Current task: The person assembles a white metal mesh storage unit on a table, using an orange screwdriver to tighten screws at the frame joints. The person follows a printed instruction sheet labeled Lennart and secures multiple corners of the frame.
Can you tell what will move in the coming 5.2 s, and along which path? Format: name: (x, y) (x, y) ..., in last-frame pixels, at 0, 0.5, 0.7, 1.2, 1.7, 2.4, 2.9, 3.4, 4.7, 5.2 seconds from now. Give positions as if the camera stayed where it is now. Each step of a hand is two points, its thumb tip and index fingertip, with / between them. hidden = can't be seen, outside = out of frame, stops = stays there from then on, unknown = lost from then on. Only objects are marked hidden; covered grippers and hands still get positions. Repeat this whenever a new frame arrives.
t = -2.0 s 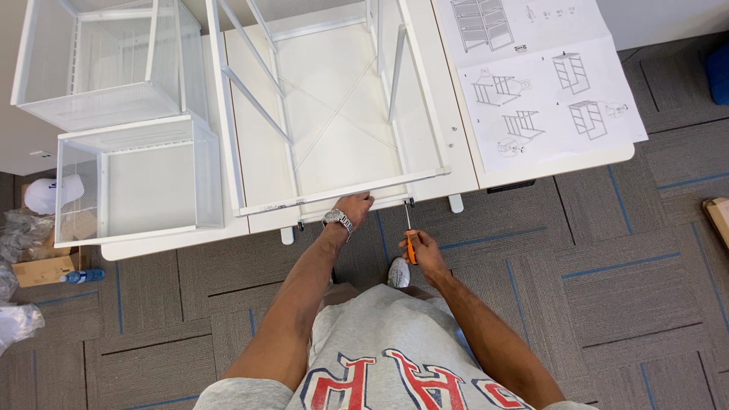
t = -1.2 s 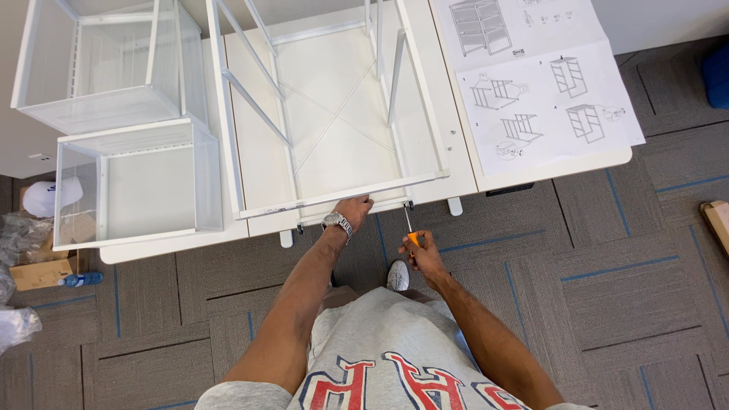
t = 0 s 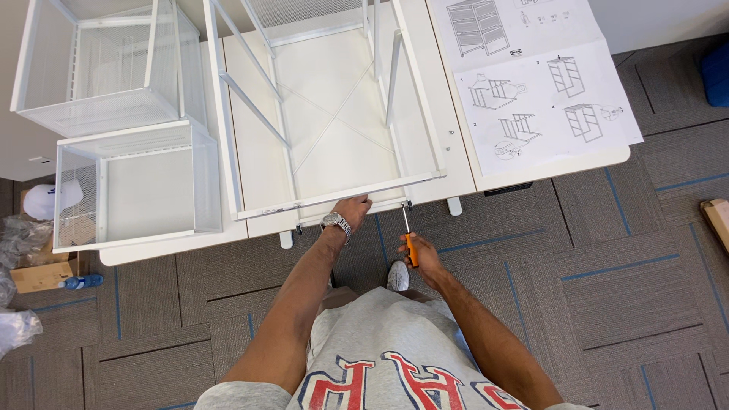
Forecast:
orange screwdriver: (409, 238) (409, 238) (409, 240) (412, 232) (410, 237) (406, 209) (399, 205) (459, 125) (427, 201) (376, 232)
left hand: (361, 210)/(369, 204) (361, 209)/(371, 202) (361, 210)/(371, 202) (360, 209)/(370, 202) (362, 208)/(368, 202) (356, 209)/(358, 194) (344, 206)/(347, 193) (341, 206)/(345, 195) (283, 214)/(278, 206) (300, 223)/(294, 211)
right hand: (413, 232)/(402, 238) (404, 234)/(408, 237) (406, 234)/(407, 238) (405, 232)/(411, 233) (402, 237)/(410, 239) (402, 211)/(403, 204) (400, 206)/(398, 196) (450, 127)/(455, 126) (427, 191)/(422, 197) (376, 226)/(373, 233)

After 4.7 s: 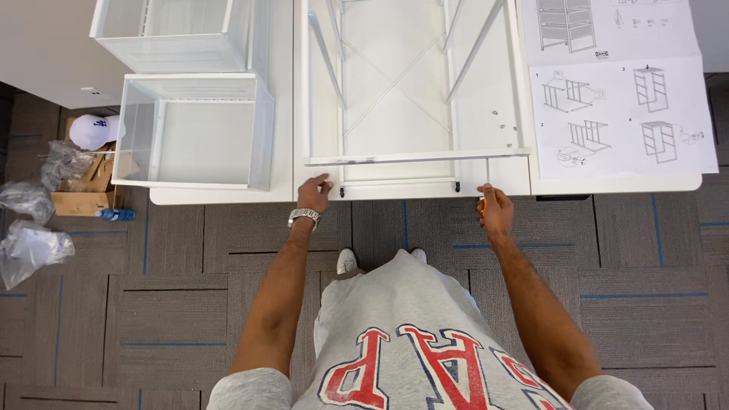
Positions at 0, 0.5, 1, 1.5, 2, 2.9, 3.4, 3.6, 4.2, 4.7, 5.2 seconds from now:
orange screwdriver: (485, 194) (426, 216) (416, 225) (485, 199) (519, 176) (532, 150) (529, 144) (528, 144) (527, 144) (526, 142) (533, 142)
white metal storage unit frame: (404, 71) (404, 68) (401, 76) (385, 80) (392, 74) (396, 69) (398, 67) stops
left hand: (332, 182)/(327, 173) (347, 193)/(342, 181) (339, 187)/(336, 173) (275, 129)/(304, 125) (308, 149)/(309, 122) (304, 132)/(303, 107) (302, 131)/(301, 108) (302, 132)/(303, 108) (313, 132)/(311, 106) (297, 111)/(316, 105) (321, 119)/(316, 115)
right hand: (488, 184)/(481, 189) (427, 210)/(422, 216) (414, 221)/(408, 228) (499, 177)/(480, 171) (524, 146)/(517, 138) (518, 124)/(516, 118) (526, 121)/(515, 116) (526, 121)/(517, 114) (520, 126)/(521, 108) (525, 126)/(519, 109) (517, 123)/(520, 108)

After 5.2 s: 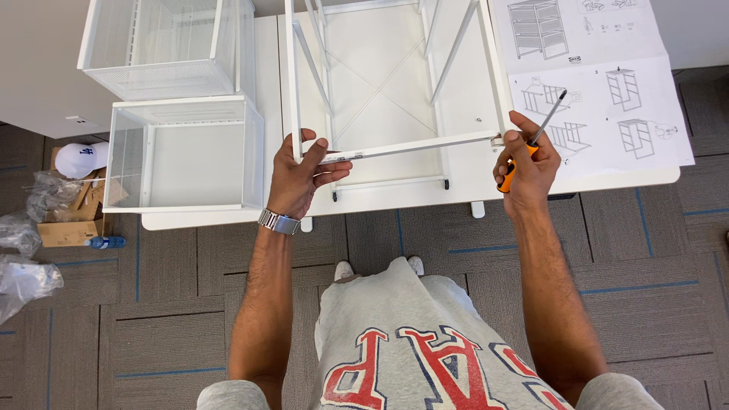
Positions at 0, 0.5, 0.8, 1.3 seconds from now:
orange screwdriver: (527, 149) (500, 155) (465, 151) (503, 156)
left hand: (321, 139)/(315, 135) (320, 140)/(312, 133) (316, 139)/(311, 133) (296, 132)/(316, 130)
right hand: (511, 132)/(512, 118) (464, 142)/(478, 121) (449, 143)/(446, 136) (483, 146)/(482, 138)

